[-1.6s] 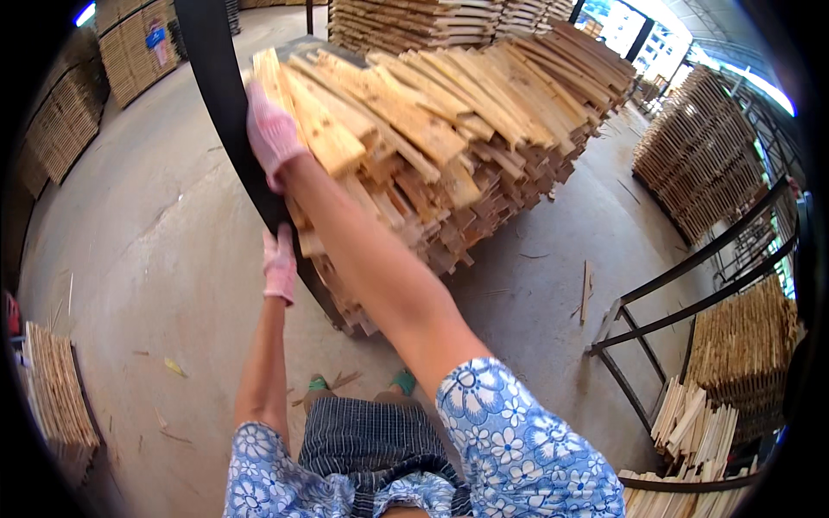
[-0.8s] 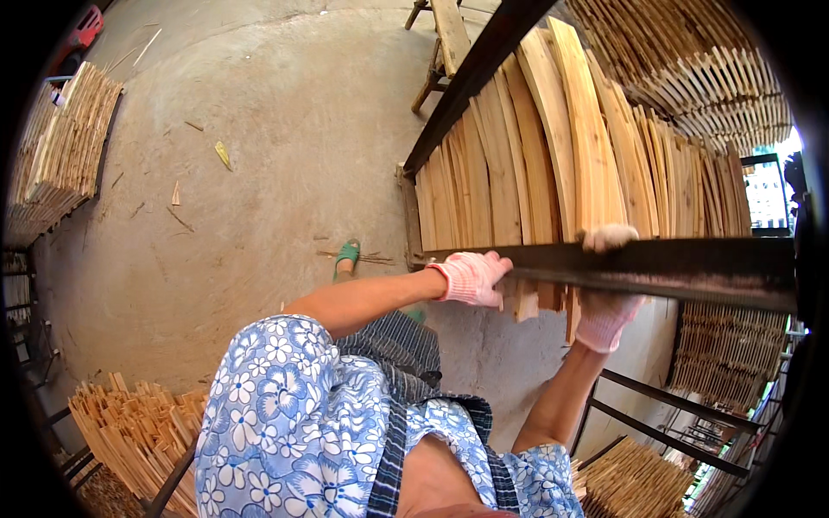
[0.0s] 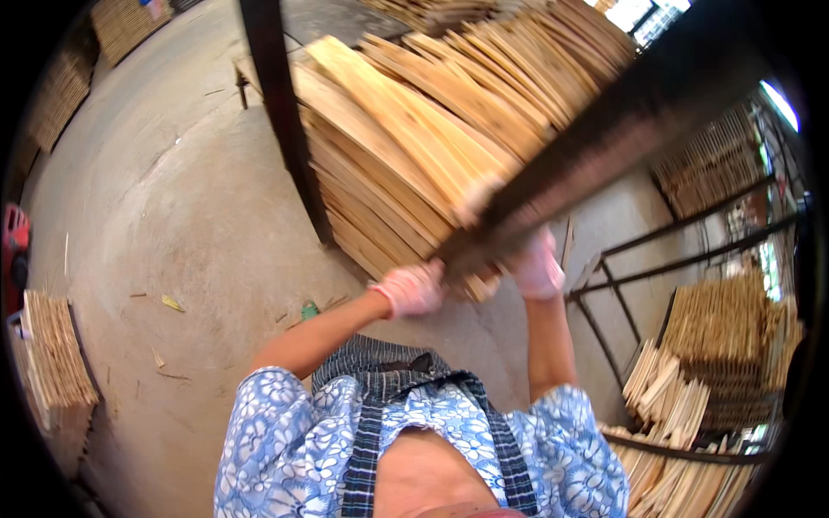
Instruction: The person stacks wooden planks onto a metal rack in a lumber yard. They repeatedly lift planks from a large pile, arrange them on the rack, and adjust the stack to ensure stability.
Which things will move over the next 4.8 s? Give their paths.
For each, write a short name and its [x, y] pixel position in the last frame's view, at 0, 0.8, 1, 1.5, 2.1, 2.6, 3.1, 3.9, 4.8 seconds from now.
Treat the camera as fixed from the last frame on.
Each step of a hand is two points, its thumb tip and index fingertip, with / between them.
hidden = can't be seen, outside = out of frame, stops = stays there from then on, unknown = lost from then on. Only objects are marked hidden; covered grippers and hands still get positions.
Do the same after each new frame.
metal rack cart loaded with planks: [440, 142] [508, 57] stops
left hand: [441, 289]/[432, 272] [292, 270]/[293, 274] [301, 232]/[302, 230] [342, 159]/[348, 161] [388, 90]/[389, 91] [403, 78]/[402, 68] stops
right hand: [505, 226]/[501, 213] [679, 396]/[677, 386] [515, 408]/[509, 410] [351, 211]/[352, 210] [420, 134]/[414, 140] [473, 112]/[474, 120] [478, 114]/[481, 126] [469, 120]/[466, 132] [466, 110]/[460, 111]

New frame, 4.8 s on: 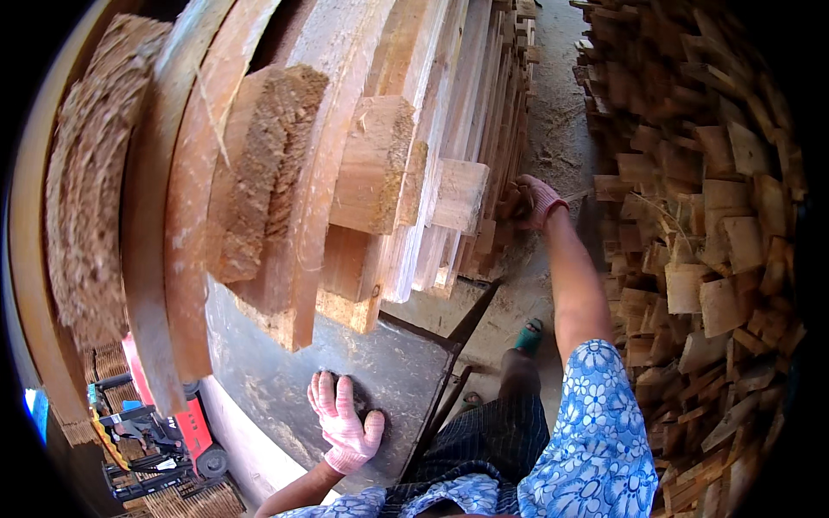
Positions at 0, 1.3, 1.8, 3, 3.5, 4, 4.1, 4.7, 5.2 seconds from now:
bundle of short wooden planks: [513, 202] [521, 202] [525, 232] hidden hidden hidden hidden hidden hidden
single wooden plank: [559, 217] [559, 217] [559, 217] [559, 217] [559, 217] [559, 217] [559, 217] [561, 243] [521, 317]
left hand: [374, 413]/[342, 378] [374, 413]/[340, 377] [370, 414]/[335, 375] [388, 368]/[357, 346] [386, 384]/[351, 354] [355, 413]/[328, 370] [357, 417]/[326, 374] [352, 426]/[325, 390] [380, 400]/[354, 375]
right hand: [518, 178]/[507, 188] [517, 193]/[513, 189] [512, 241]/[507, 248] unknown

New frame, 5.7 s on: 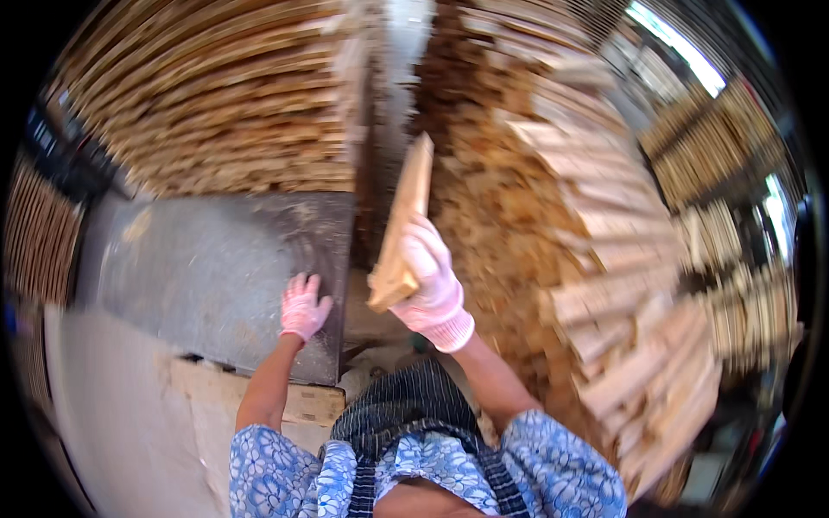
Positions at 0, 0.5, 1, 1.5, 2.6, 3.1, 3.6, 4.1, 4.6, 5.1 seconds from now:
single wooden plank: [405, 220] [567, 136] hidden hidden hidden hidden hidden hidden hidden hidden
wooden bench: [253, 392] [253, 392] [253, 392] [253, 392] [233, 388] [235, 410] [230, 409] [159, 393] [161, 287] [176, 279]
left hand: [322, 306]/[307, 284] [308, 381]/[297, 372] [336, 510]/[340, 507] outside [228, 498]/[233, 495] [196, 435]/[209, 437] [190, 419]/[198, 413] [109, 414]/[119, 409] [110, 290]/[115, 293] [133, 278]/[122, 277]
right hand: [377, 279]/[403, 245] [565, 167]/[566, 128] [478, 204]/[465, 192] [319, 487]/[309, 474] [246, 443]/[247, 436] [249, 411]/[256, 397] [275, 418]/[278, 412] [222, 445]/[232, 429] [173, 313]/[192, 300] [205, 279]/[209, 247]

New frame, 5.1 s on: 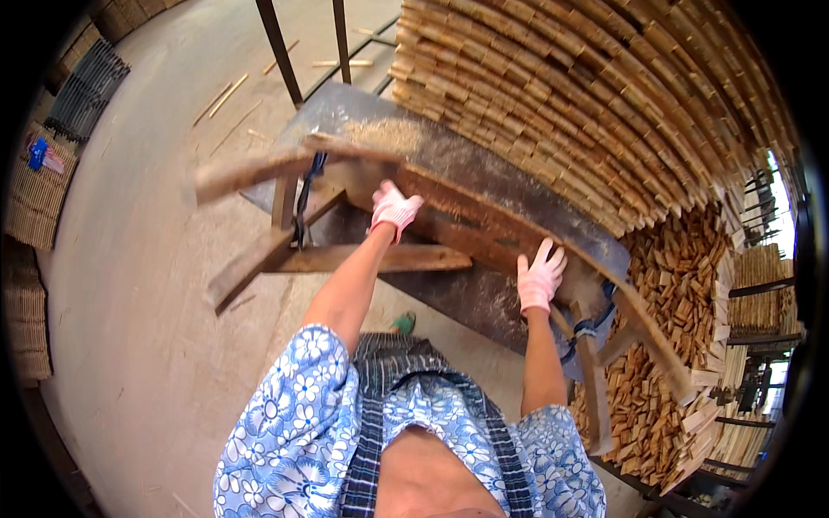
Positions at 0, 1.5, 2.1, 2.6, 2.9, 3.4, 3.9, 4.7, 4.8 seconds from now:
wooden bench: [466, 227] [242, 195] stops
dark metal table: [447, 214] [447, 214] [414, 213] [373, 212] [327, 218] [304, 228] [308, 220] [359, 191] [355, 192]
left hand: [419, 201]/[384, 182] [286, 259]/[284, 257] [282, 195]/[284, 195] [243, 205]/[254, 204] [211, 211]/[221, 211] [200, 218]/[211, 214] [239, 183]/[251, 193] [282, 191]/[292, 197] [283, 186]/[291, 196]
right hand: [522, 258]/[551, 240] [402, 278]/[396, 289] [406, 278]/[401, 268] [350, 281]/[350, 272] [306, 284]/[309, 279] [273, 285]/[278, 274] [182, 261]/[192, 266] [136, 274]/[137, 270] [138, 264]/[139, 262]

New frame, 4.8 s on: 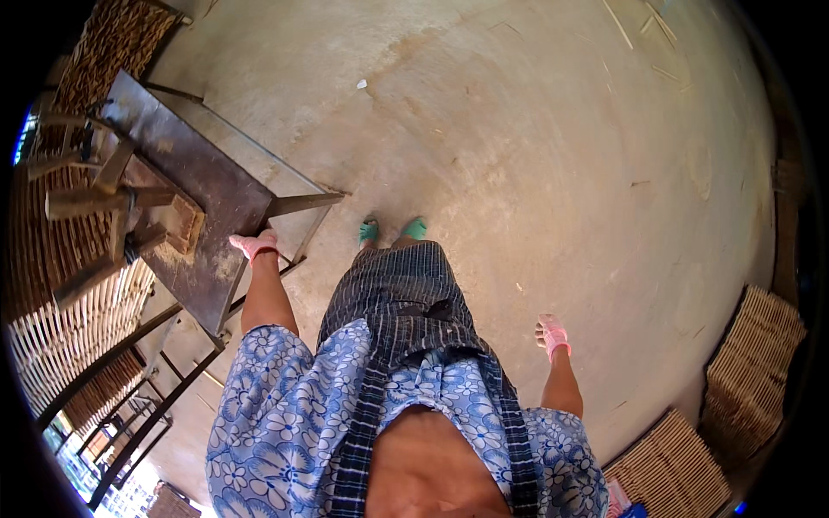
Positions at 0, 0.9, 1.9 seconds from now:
dark metal table: [188, 188] [174, 202] [130, 187]
left hand: [228, 236]/[240, 224] [227, 232]/[239, 220] [189, 208]/[202, 199]
right hand: [537, 316]/[536, 319] [645, 124]/[643, 123] [641, 46]/[640, 49]

